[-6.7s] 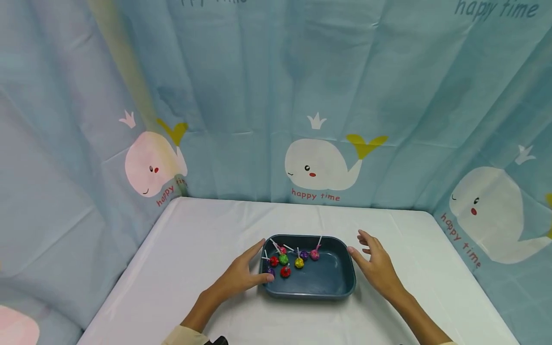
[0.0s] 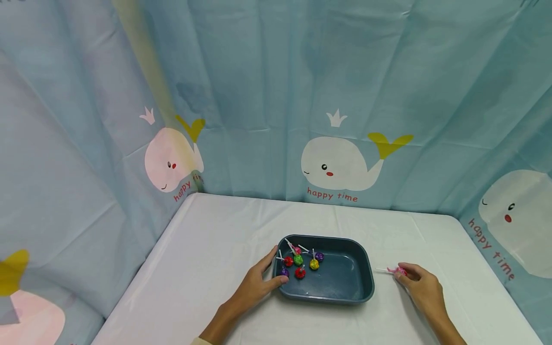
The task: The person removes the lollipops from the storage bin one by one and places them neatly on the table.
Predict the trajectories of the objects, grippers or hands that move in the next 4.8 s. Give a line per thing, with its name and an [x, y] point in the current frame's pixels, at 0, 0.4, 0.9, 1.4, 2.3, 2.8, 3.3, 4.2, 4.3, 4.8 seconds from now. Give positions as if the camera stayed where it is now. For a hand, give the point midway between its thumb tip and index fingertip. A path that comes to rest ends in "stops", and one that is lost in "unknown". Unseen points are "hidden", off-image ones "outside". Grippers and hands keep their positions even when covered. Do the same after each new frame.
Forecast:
right hand: [396, 271] [394, 270] [396, 270] [400, 266] [381, 255] [367, 253] [354, 253] [330, 256] [328, 257] [319, 260]

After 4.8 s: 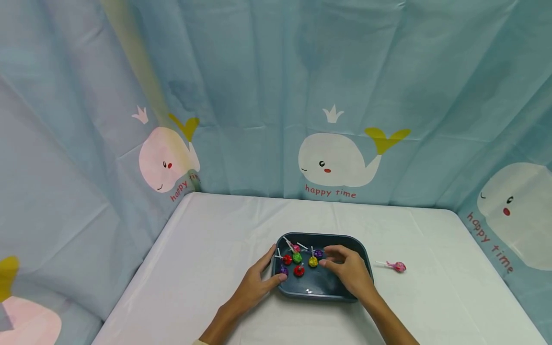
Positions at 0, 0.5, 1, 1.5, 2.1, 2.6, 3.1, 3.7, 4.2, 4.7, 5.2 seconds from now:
yellow lollipop: [313, 262] [313, 262] [313, 262] [311, 265] [314, 264] [321, 259] [332, 256] [352, 256] [367, 259] [381, 261] [392, 266]
right hand: [318, 258] [313, 259] [308, 262] [305, 268] [305, 268] [314, 263] [325, 259] [346, 256] [361, 257] [376, 259] [387, 265]

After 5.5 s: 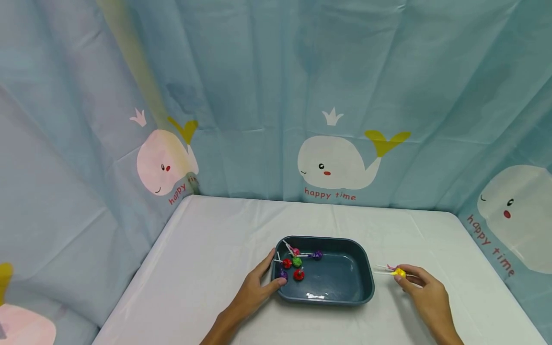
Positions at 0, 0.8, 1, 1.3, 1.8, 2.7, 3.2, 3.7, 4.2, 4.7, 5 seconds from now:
right hand: [395, 273] [403, 282] [402, 282] [402, 281] [402, 279] [386, 264] [368, 259] [352, 256] [335, 254] [325, 252] [321, 252]

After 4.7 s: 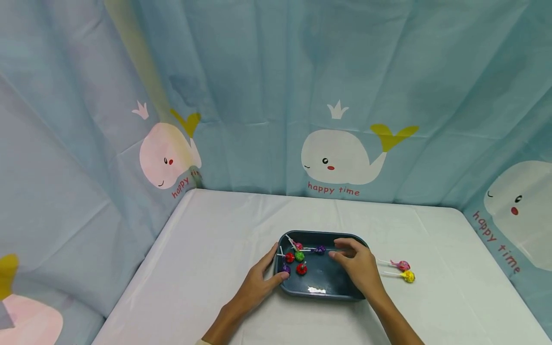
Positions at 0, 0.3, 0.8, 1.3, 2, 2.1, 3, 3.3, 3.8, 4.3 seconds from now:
purple lollipop: [319, 250] [319, 250] [319, 250] [320, 251] [320, 259] [320, 259] [334, 254] [342, 254] [356, 257] [371, 262]
right hand: [328, 248] [324, 247] [321, 247] [315, 251] [315, 261] [315, 261] [329, 254] [336, 255] [351, 255] [364, 259]

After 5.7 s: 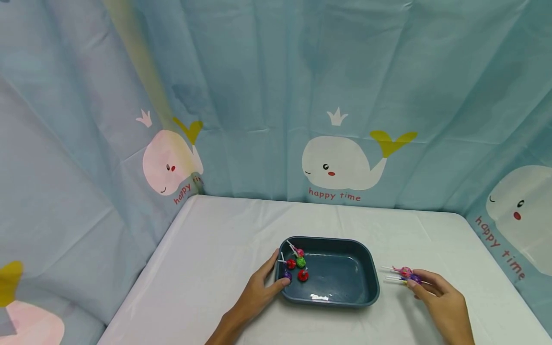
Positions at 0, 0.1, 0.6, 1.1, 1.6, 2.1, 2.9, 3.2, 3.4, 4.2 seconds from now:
purple lollipop: [413, 278] [416, 280] [420, 290] [418, 293] [417, 294] [413, 296] [408, 297] [408, 297] [408, 297] hidden
right hand: [409, 277] [412, 279] [414, 290] [414, 296] [413, 296] [413, 294] [409, 280] [400, 273] [394, 271] [371, 265]

